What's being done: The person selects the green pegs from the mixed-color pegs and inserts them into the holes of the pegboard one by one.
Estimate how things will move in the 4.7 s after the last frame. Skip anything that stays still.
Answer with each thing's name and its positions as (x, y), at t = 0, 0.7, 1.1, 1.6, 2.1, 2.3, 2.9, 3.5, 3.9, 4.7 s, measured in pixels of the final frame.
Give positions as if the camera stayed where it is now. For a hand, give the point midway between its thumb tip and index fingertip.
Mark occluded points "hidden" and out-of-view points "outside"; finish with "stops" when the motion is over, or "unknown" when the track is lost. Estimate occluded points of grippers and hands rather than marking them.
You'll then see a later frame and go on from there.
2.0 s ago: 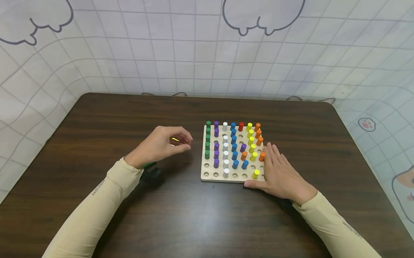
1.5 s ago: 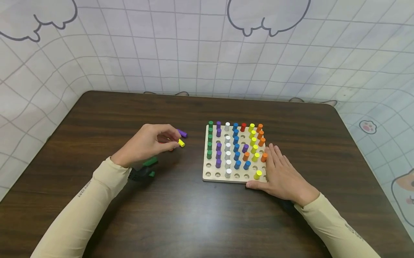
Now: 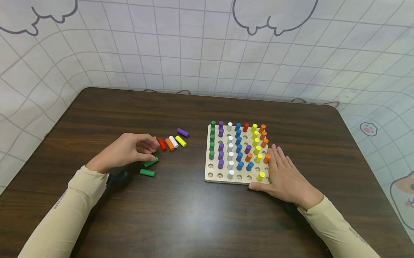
green cylindrical peg: (151, 162) (154, 159) (154, 159) (155, 157) (155, 154) (155, 153) (159, 154) (169, 151) (176, 149) (192, 147)
left hand: (158, 154) (158, 158) (158, 159) (157, 157) (157, 155) (157, 154) (161, 155) (171, 152) (177, 149) (193, 148)

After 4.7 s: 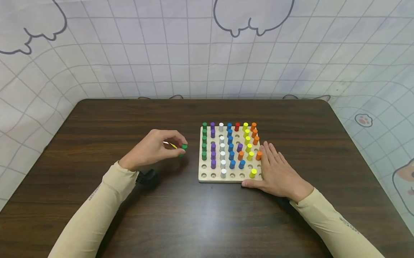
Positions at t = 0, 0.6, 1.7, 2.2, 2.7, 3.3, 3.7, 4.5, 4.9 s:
green cylindrical peg: (184, 148) (191, 151) (199, 159) (203, 163) stops
left hand: (185, 150) (191, 152) (199, 159) (202, 161) (203, 162) (200, 159) (192, 156) (165, 155) (160, 158)

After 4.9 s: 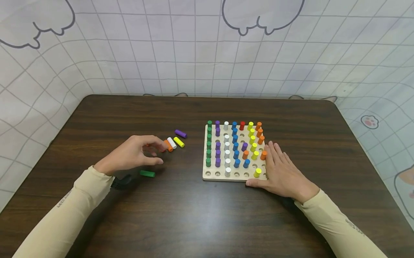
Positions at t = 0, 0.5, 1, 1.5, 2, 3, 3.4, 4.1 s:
green cylindrical peg: (148, 173) (148, 173) (151, 173) (151, 171) (158, 164) (182, 157) (190, 155) (201, 158)
left hand: (165, 156) (160, 169) (156, 171) (155, 171) (160, 165) (182, 159) (190, 158) (200, 160)

